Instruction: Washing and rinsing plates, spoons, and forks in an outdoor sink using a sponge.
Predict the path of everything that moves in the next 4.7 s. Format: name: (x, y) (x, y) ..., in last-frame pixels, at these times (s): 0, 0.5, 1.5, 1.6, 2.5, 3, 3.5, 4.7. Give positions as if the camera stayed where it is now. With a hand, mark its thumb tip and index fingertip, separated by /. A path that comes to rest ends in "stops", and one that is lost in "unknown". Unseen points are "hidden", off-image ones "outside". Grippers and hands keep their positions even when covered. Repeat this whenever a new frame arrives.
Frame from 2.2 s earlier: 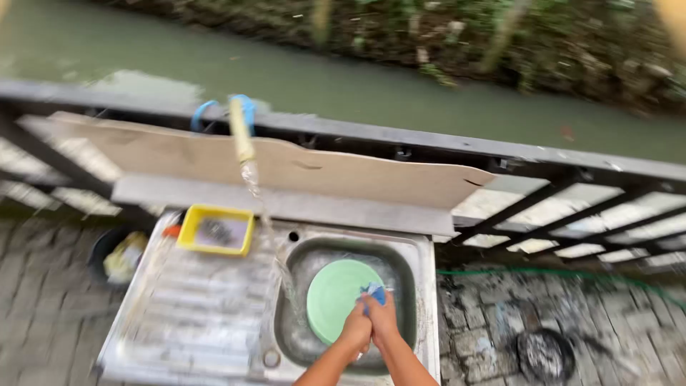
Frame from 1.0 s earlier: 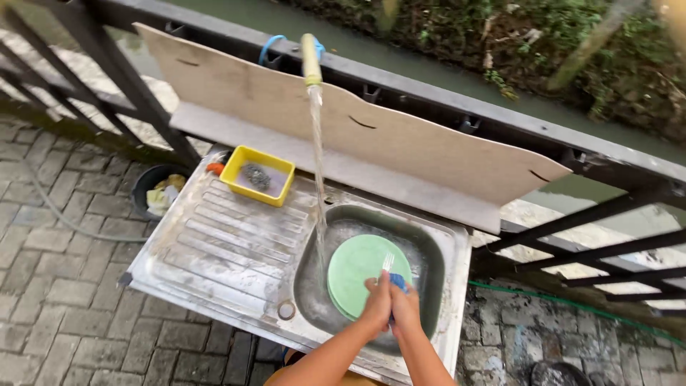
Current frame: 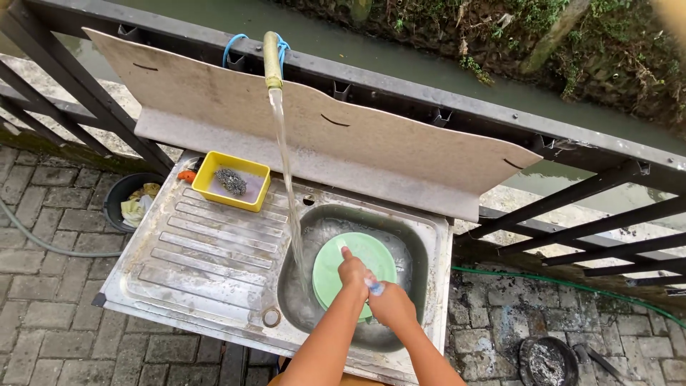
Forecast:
blue sponge: (376, 288) (393, 290) (394, 291) (393, 290) (393, 281) (362, 264) (363, 242) (364, 254)
metal fork: (291, 271) (257, 270) stops
light green plate: (353, 273) (353, 273) (353, 273) (353, 273) (355, 267) (365, 264) (383, 282) (379, 268)
left hand: (347, 248)/(359, 265) (272, 258)/(268, 257) (323, 281)/(311, 284) (325, 280)/(306, 282) (322, 256)/(314, 253) (331, 260)/(326, 249) (340, 267)/(341, 258) (350, 256)/(347, 245)
right hand: (371, 287)/(375, 291) (384, 278)/(390, 279) (386, 293)/(396, 280) (387, 292)/(396, 279) (384, 277)/(397, 267) (360, 270)/(367, 256) (355, 253)/(368, 228) (360, 258)/(369, 234)

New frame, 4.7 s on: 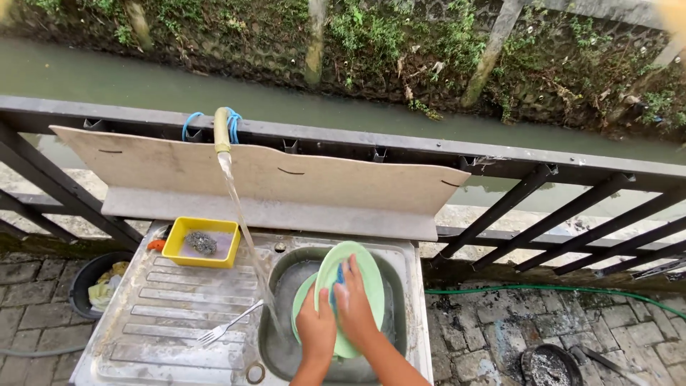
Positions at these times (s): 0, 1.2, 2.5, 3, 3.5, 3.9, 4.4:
blue sponge: (338, 285) (333, 266) (392, 292) (365, 298) (343, 275) (369, 263) hidden
light green plate: (352, 296) (370, 288) (344, 290) (357, 279) (339, 271) (343, 291) (363, 258)
left hand: (323, 291)/(320, 280) (324, 274)/(333, 270) (305, 290)/(313, 296) (356, 307)/(365, 304) (338, 304)/(346, 301) (340, 296)/(346, 290) (352, 263)/(336, 249)
right hand: (334, 290)/(339, 265) (341, 256)/(337, 259) (381, 296)/(384, 280) (360, 267)/(365, 268) (334, 266)/(342, 265) (356, 244)/(365, 248) (377, 277)/(367, 262)

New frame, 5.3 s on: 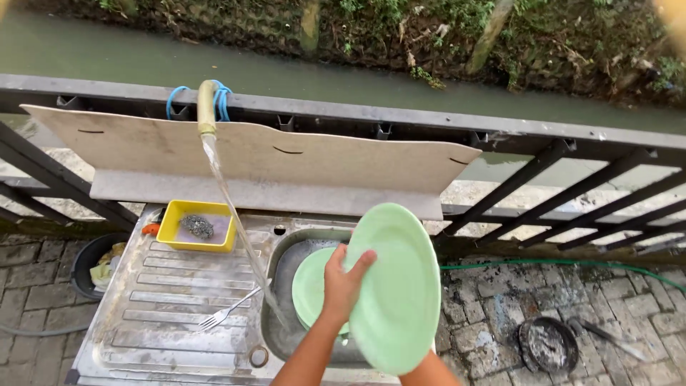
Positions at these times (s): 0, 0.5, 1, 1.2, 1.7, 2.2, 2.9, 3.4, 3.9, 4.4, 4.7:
blue sponge: hidden (437, 235) (376, 286) (365, 293) (384, 302) (403, 307) (403, 304) (398, 301) (350, 284) (318, 298) (335, 281)
light green plate: (392, 287) (401, 292) (299, 281) (262, 291) (232, 299) stops
light green plate: (312, 286) (312, 286) (312, 286) (312, 286) (312, 286) (337, 282) (354, 289) (360, 276) (425, 256) (401, 280) (418, 295)
left hand: (374, 258)/(370, 253) (388, 276)/(377, 277) (301, 308)/(291, 314) (267, 326)/(259, 336) (315, 310)/(296, 312) (322, 303)/(297, 301) (327, 303)/(305, 303) (331, 282)/(318, 277) (342, 276)/(342, 263) (304, 277)/(306, 266) (315, 274)/(317, 265)
right hand: (388, 254)/(371, 232) (430, 245)/(419, 235) (385, 266)/(374, 267) (372, 272)/(364, 276) (392, 281)/(386, 284) (413, 286)/(406, 290) (413, 284)/(405, 286) (407, 278)/(399, 282) (341, 286)/(346, 262) (309, 309)/(311, 281) (322, 288)/(327, 292)

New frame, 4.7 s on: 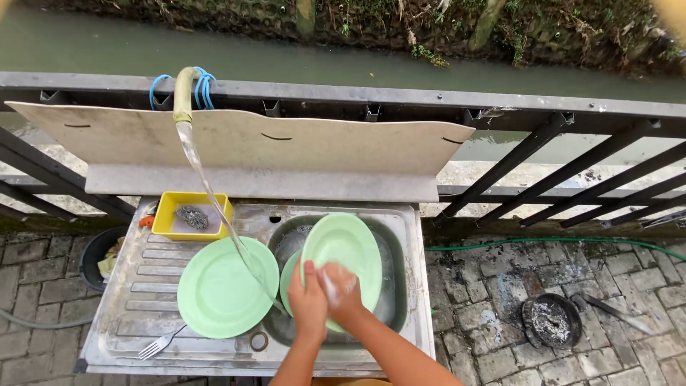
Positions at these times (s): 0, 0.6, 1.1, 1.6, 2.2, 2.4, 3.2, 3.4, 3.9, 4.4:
blue sponge: (328, 269) (358, 235) (329, 276) (367, 269) (359, 250) (351, 250) (314, 247) (348, 299) (376, 249) (384, 224)
light green plate: (343, 266) hidden (369, 335) (363, 330) hidden hidden (380, 240) (352, 241) (373, 253) (364, 264)
left hand: (308, 263)/(311, 255) (319, 265)/(317, 257) (311, 258)/(321, 250) (319, 259)/(325, 254) (323, 268)/(327, 263) (306, 263)/(313, 264) (297, 255)/(309, 259) (284, 259)/(296, 259) (349, 287)/(349, 285) (343, 267)/(345, 265)
right hand: (318, 277)/(324, 281) (346, 246)/(360, 224) (317, 272)/(321, 274) (366, 277)/(371, 253) (354, 255)/(364, 243) (326, 301)/(330, 295) (307, 272)/(297, 248) (342, 308)/(346, 299) (365, 247)/(372, 230) (360, 223)/(370, 219)

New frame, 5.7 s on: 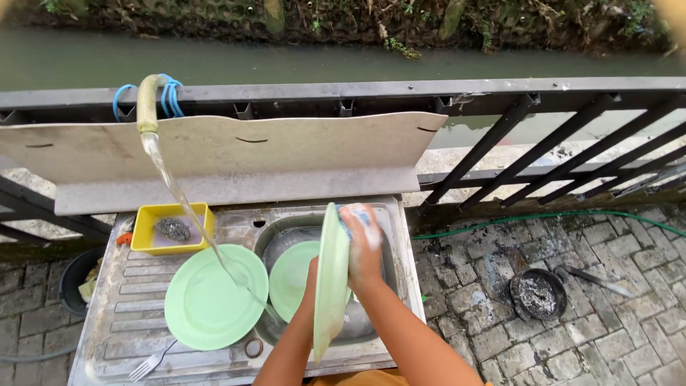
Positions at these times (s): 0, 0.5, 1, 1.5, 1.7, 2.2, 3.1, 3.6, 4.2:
blue sponge: (352, 221) (345, 246) (351, 226) (345, 301) (359, 285) hidden hidden (341, 246) (220, 216)
light green plate: (331, 281) (295, 272) (311, 288) (310, 250) (330, 269) (353, 274) (395, 287) (299, 290) (233, 303)
left hand: (340, 261)/(347, 261) (337, 261)/(342, 259) (332, 254)/(336, 250) (311, 237)/(312, 236) (321, 240)/(322, 249) (326, 257)/(321, 259) (373, 275)/(373, 265) (274, 298)/(266, 292) (193, 316)/(181, 322)
right hand: (351, 218)/(350, 218) (339, 232)/(340, 239) (340, 223)/(337, 217) (345, 298)/(345, 276) (347, 285)/(347, 266) (380, 278)/(364, 271) (423, 235)/(403, 228) (326, 262)/(330, 247) (227, 218)/(212, 204)

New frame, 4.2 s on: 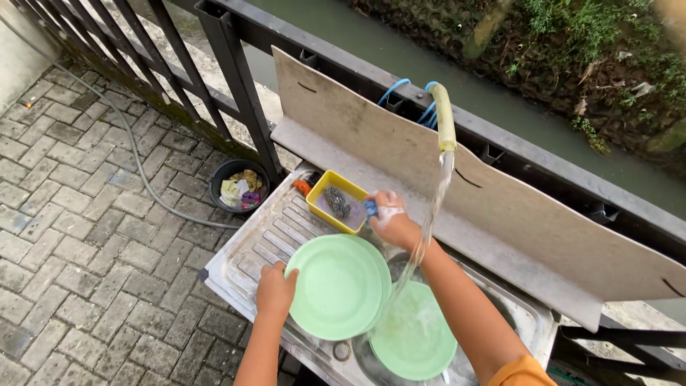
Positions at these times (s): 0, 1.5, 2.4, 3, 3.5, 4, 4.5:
blue sponge: (371, 208) (428, 276) (489, 341) (488, 359) (450, 332) (466, 323) (425, 331)
light green plate: (333, 286) (299, 269) stops
light green plate: (413, 331) (413, 331) (413, 331) (416, 333) (441, 333) (486, 380) (483, 351)
left hand: (295, 270)/(283, 267) (320, 261)/(318, 250) (368, 300)/(361, 284) (375, 303)/(368, 282) (402, 296)/(393, 294) (418, 325)/(418, 326) (418, 314)/(419, 317)
right hand: (374, 214)/(372, 195) (452, 267)/(434, 257) (507, 338)/(495, 328) (511, 349)/(491, 339) (460, 328)/(460, 315) (447, 321)/(464, 310) (414, 343)/(420, 327)

